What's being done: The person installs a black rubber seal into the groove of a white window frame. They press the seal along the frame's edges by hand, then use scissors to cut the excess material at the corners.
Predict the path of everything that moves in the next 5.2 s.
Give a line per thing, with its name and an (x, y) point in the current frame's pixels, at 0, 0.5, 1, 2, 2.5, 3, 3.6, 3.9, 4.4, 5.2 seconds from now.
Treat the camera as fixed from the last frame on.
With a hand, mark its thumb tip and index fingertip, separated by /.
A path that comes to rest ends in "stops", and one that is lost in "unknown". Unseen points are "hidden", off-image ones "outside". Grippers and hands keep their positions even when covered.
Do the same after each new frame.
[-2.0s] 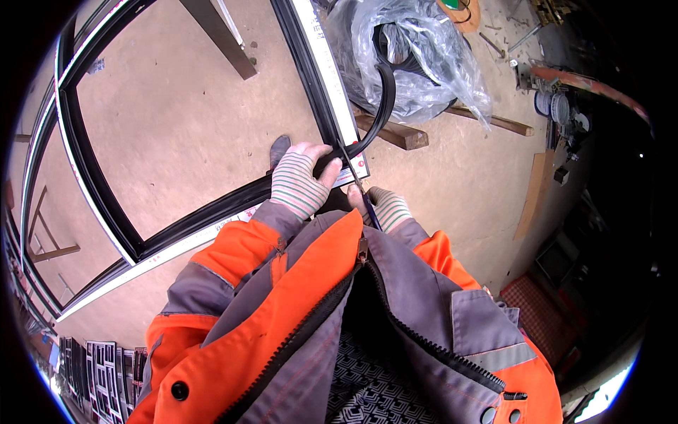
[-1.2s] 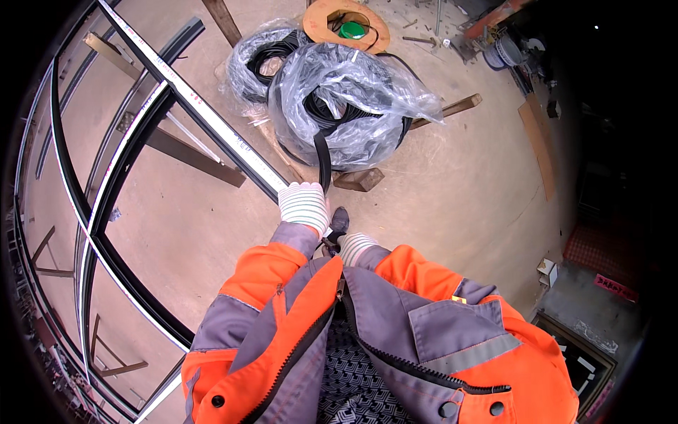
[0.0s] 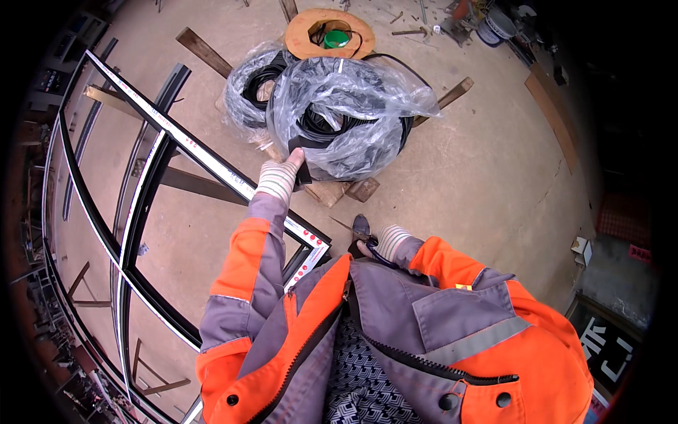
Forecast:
dark-handled scissors: (363, 240) (390, 222) (378, 191) (369, 174) (374, 174) (363, 181) stops
black rubber seal strip: (297, 258) (297, 258) (280, 258) (279, 257) (279, 267) (274, 263) (275, 257) (277, 256) (285, 257) (283, 257)
black rubber seal coil's loose length: (302, 146) (289, 120) (289, 120) (289, 120) (289, 120) hidden hidden hidden hidden hidden
left hand: (301, 146)/(299, 157) (290, 183)/(298, 184) (286, 275)/(271, 267) (294, 269)/(281, 266) (300, 268)/(289, 266) (300, 256)/(294, 247) (301, 249)/(300, 236) (301, 251)/(301, 238) (307, 256)/(308, 244) (307, 254)/(308, 238)
right hand: (360, 246)/(376, 243) (383, 228)/(397, 230) (380, 203)/(392, 197) (379, 193)/(381, 177) (381, 189)/(390, 173) (309, 207)/(317, 204) (311, 201)/(315, 207) stops

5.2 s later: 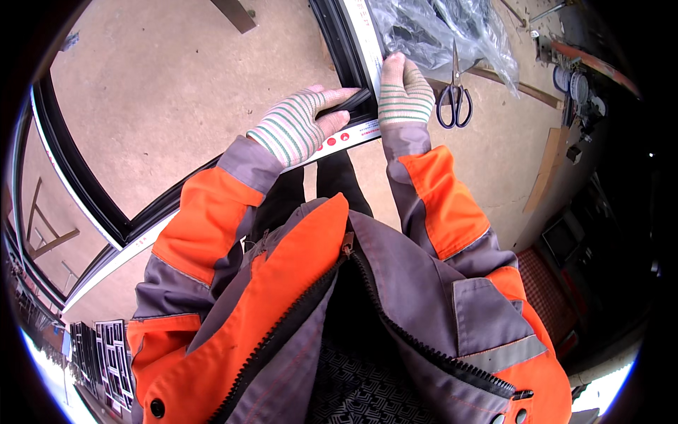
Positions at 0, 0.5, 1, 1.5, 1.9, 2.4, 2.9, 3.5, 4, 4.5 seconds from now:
black rubber seal strip: (344, 105) (352, 110) (327, 119) (315, 119) (320, 118) (341, 94) (327, 76) (337, 91) (338, 91) (342, 97)
left hand: (343, 117)/(351, 95) (339, 124)/(342, 106) (292, 141)/(300, 122) (273, 167)/(272, 133) (287, 148)/(285, 125) (343, 106)/(346, 85) (327, 87)/(324, 70) (337, 102)/(338, 88) (335, 107)/(340, 92) (333, 115)/(340, 92)

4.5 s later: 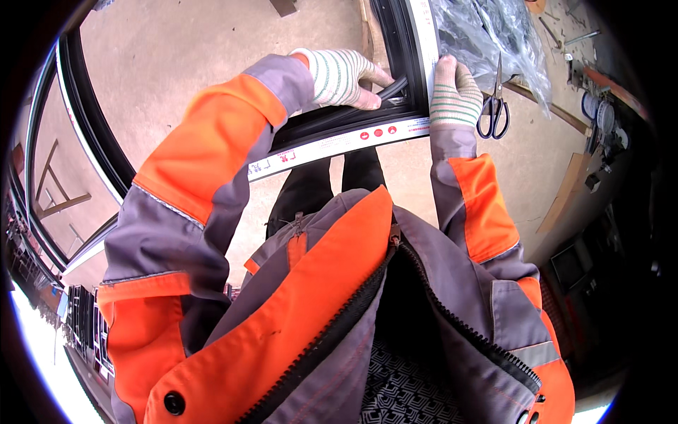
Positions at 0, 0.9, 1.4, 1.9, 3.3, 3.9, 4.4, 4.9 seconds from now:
black rubber seal strip: (388, 91) (382, 94) (387, 85) (385, 81) (391, 97) (405, 98) (406, 97) (392, 101)
left hand: (378, 107)/(385, 86) (369, 110)/(370, 93) (391, 93)/(392, 74) (386, 92)/(387, 75) (384, 111)/(386, 91) (403, 123)/(390, 89) (398, 110)/(390, 94) (397, 110)/(384, 93)
right hand: (444, 55)/(433, 58) (444, 56)/(431, 59) (443, 56)/(431, 59) (442, 54)/(430, 59) (433, 54)/(423, 60) (439, 55)/(426, 60) (439, 54)/(425, 60) (464, 81)/(464, 75)

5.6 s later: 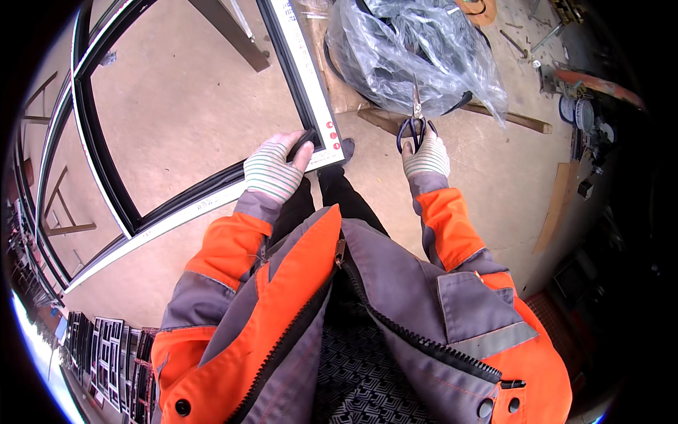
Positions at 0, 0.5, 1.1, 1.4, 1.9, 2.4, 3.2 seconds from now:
dark-handled scissors: (416, 117) (417, 119) (362, 176) (352, 182) (346, 180) stops
black rubber seal strip: (300, 144) (298, 137) (302, 139) (312, 142) stops
left hand: (309, 148)/(303, 135) (306, 142)/(299, 134) (304, 140)/(307, 148) (306, 139)/(309, 151) (308, 143)/(313, 148) (310, 142)/(315, 148) (310, 143)/(310, 154)
right hand: (408, 144)/(426, 134) (406, 137)/(422, 139) (344, 182)/(354, 183) (340, 197)/(344, 200) (335, 189)/(332, 193) (329, 189)/(327, 186) (340, 183)/(332, 184)

